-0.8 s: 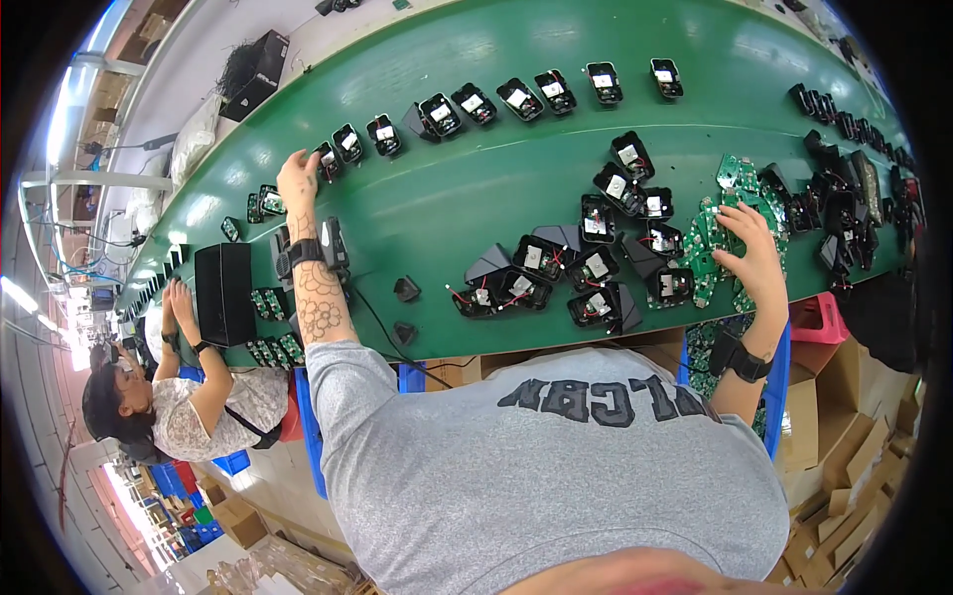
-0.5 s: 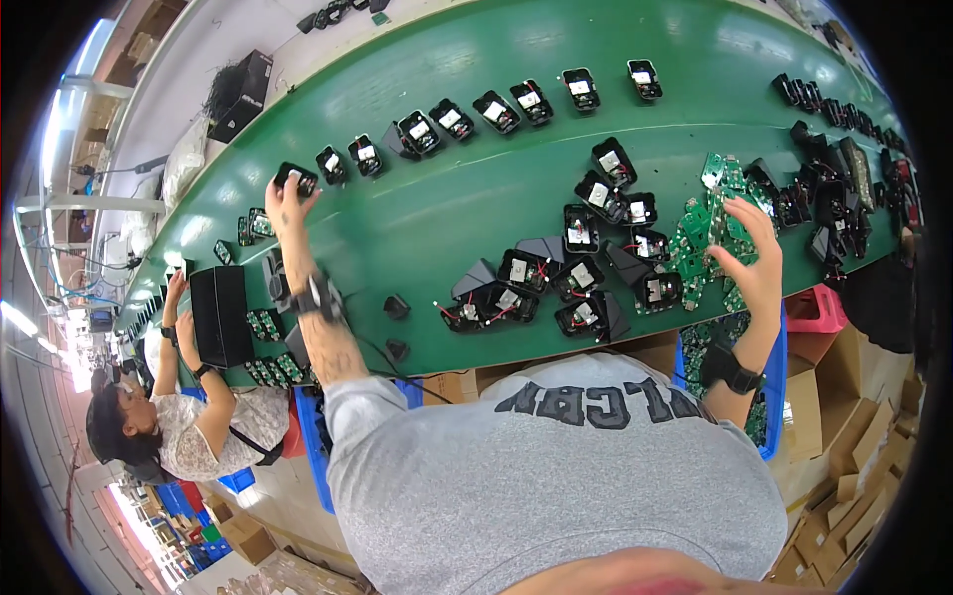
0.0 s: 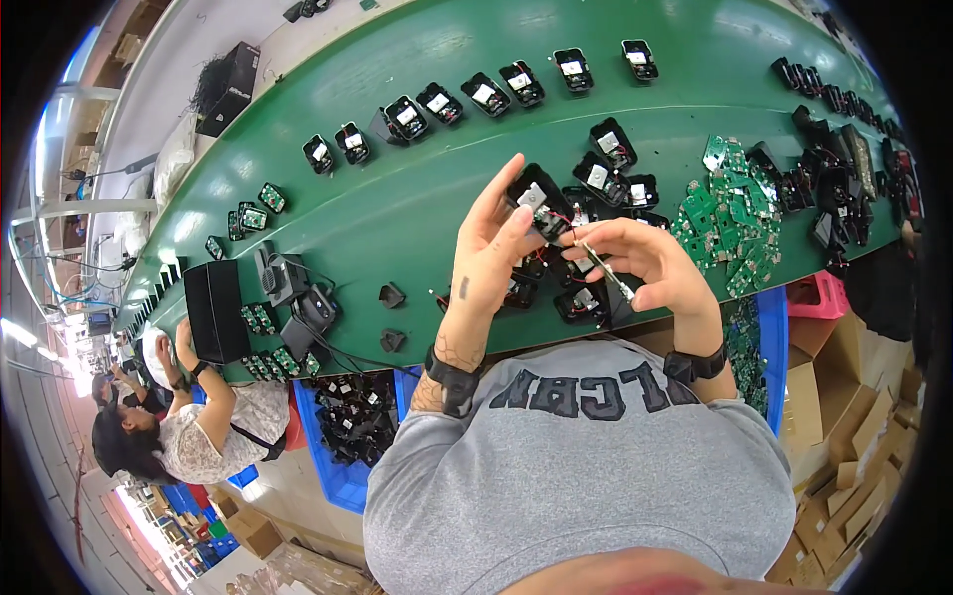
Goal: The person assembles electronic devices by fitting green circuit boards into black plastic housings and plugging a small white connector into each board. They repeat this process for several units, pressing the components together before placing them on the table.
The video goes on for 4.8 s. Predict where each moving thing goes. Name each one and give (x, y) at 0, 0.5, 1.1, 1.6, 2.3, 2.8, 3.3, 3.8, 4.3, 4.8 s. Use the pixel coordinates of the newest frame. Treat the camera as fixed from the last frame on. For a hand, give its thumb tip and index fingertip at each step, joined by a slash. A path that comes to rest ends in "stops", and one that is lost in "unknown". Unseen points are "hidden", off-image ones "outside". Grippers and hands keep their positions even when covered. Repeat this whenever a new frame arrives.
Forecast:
black plastic housing: (539, 202) (558, 232) (573, 238) (584, 239) (585, 221) (599, 219) (589, 224) stops
green circuit board: (606, 271) (688, 274) (596, 244) (589, 238) (588, 221) (601, 218) (598, 228) stops
left hand: (531, 214)/(526, 166) (550, 234)/(547, 190) (560, 229)/(566, 195) (580, 247)/(580, 196) (590, 240)/(580, 183) (610, 248)/(590, 190) (594, 237)/(569, 196) (596, 243)/(580, 207) (598, 252)/(584, 210) (595, 243)/(579, 208)
right hand: (636, 312)/(580, 240) (701, 293)/(640, 233) (603, 283)/(608, 216) (610, 273)/(602, 232) (612, 246)/(615, 213) (635, 233)/(619, 227) (623, 244)/(618, 247) (616, 247)/(613, 247) (618, 254)/(623, 253) (610, 243)/(634, 237)

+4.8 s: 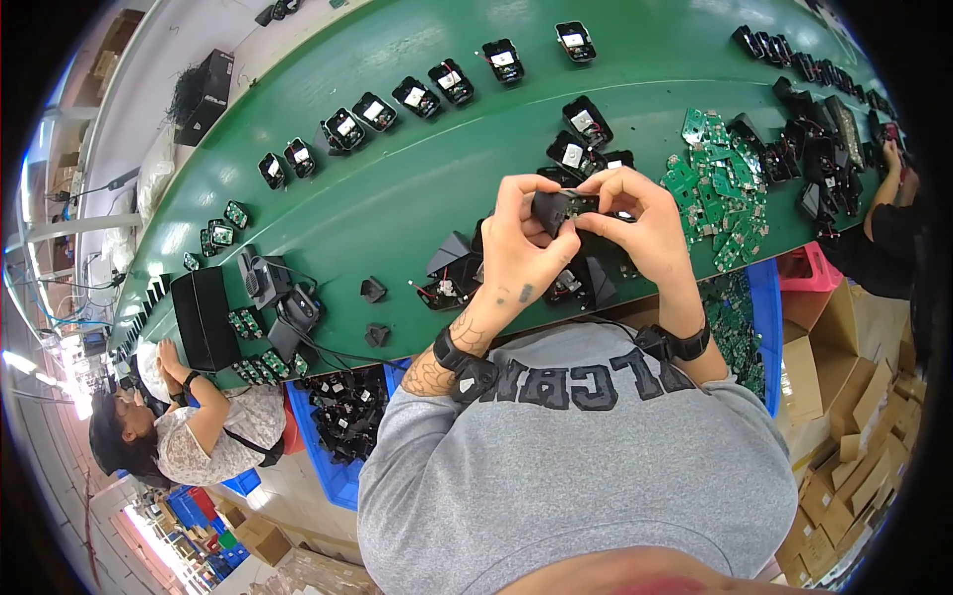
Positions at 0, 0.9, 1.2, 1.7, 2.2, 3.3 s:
black plastic housing: (560, 210) (562, 200) (544, 181) (621, 82) (647, 56) (645, 52)
green circuit board: (575, 208) (574, 198) (556, 180) (621, 80) (647, 53) (646, 49)
black plastic housing: (272, 171) (272, 171) (272, 171) (272, 171) (271, 174) (558, 196)
left hand: (568, 222)/(548, 187) (573, 212)/(547, 178) (556, 189)/(528, 159) (345, 134)/(331, 118) (274, 176)/(258, 170) (538, 221)/(542, 160)
right hand: (584, 221)/(609, 214) (592, 210)/(596, 201) (577, 209)/(574, 192) (633, 96)/(643, 82) (666, 70)/(681, 69) (708, 226)/(669, 165)

